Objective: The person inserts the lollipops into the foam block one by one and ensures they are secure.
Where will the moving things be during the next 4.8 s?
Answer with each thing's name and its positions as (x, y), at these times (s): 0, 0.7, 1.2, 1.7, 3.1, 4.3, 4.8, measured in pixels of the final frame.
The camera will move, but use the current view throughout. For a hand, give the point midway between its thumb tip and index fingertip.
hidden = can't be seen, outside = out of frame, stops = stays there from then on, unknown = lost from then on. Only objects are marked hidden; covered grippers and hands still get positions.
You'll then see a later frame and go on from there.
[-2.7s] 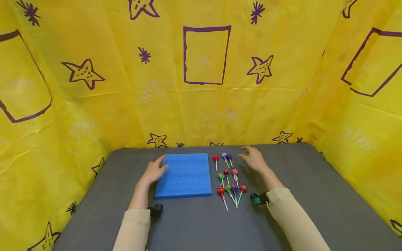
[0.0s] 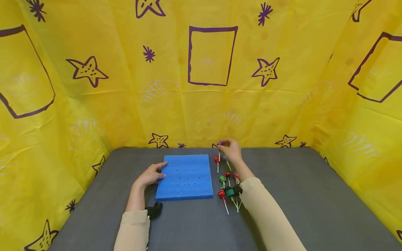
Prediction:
purple lollipop: (220, 148) (191, 150) (181, 153) (179, 155) stops
right hand: (217, 144) (189, 145) (178, 151) (175, 153) (173, 156) (213, 146) (224, 152)

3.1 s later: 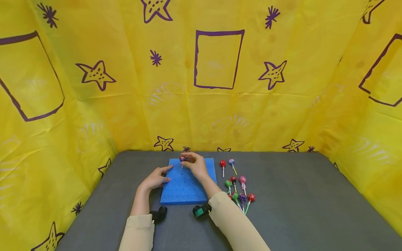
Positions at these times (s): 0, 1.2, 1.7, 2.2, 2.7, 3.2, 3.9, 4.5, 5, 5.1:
blue and pink lollipop with yellow stick: (232, 165) (232, 165) (232, 165) (233, 165) (233, 165) (234, 166) (235, 162) (229, 156) (219, 153) (218, 153)
right hand: (179, 159) (219, 149) (229, 155) (228, 160) (229, 162) (229, 161) (231, 157) (225, 151) (217, 149) (215, 149)

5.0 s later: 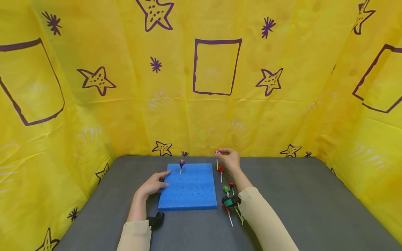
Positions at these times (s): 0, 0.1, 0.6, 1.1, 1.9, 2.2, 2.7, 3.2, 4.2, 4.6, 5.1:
blue and pink lollipop with yellow stick: (217, 158) (216, 158) (209, 157) (200, 159) (191, 162) stops
right hand: (215, 153) (213, 153) (206, 154) (197, 156) (189, 160) (187, 161) (188, 160) (189, 159) (187, 163) (186, 163) (191, 158)

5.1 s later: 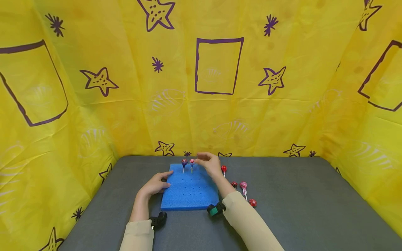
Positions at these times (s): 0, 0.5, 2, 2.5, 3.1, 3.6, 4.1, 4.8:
red lollipop: (224, 172) (224, 172) (224, 172) (225, 172) (223, 170) (220, 164) (214, 159) (204, 160)
right hand: (194, 158) (210, 152) (220, 169) (220, 169) (218, 166) (216, 159) (211, 155) (201, 156)

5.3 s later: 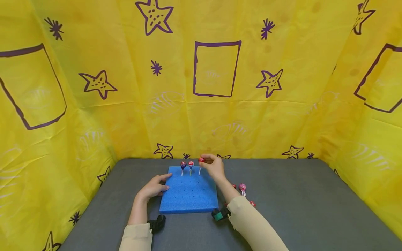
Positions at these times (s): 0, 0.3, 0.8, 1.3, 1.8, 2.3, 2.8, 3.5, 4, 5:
right hand: (197, 161) (197, 162) (196, 164) (196, 165) (195, 166) (196, 166) (200, 164) (217, 163) (231, 169) (239, 185)

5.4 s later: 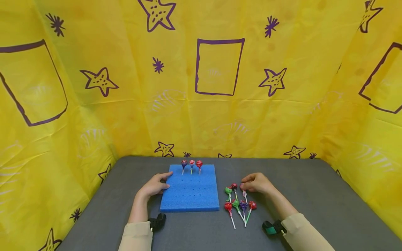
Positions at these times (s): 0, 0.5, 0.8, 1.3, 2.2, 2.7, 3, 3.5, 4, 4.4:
pink lollipop: (244, 191) (244, 190) (244, 190) (245, 187) (244, 175) (238, 165) (233, 163) (223, 161) (210, 161) (203, 162)
right hand: (240, 187) (240, 187) (240, 187) (241, 183) (240, 169) (236, 160) (231, 158) (221, 157) (208, 156) (201, 159)

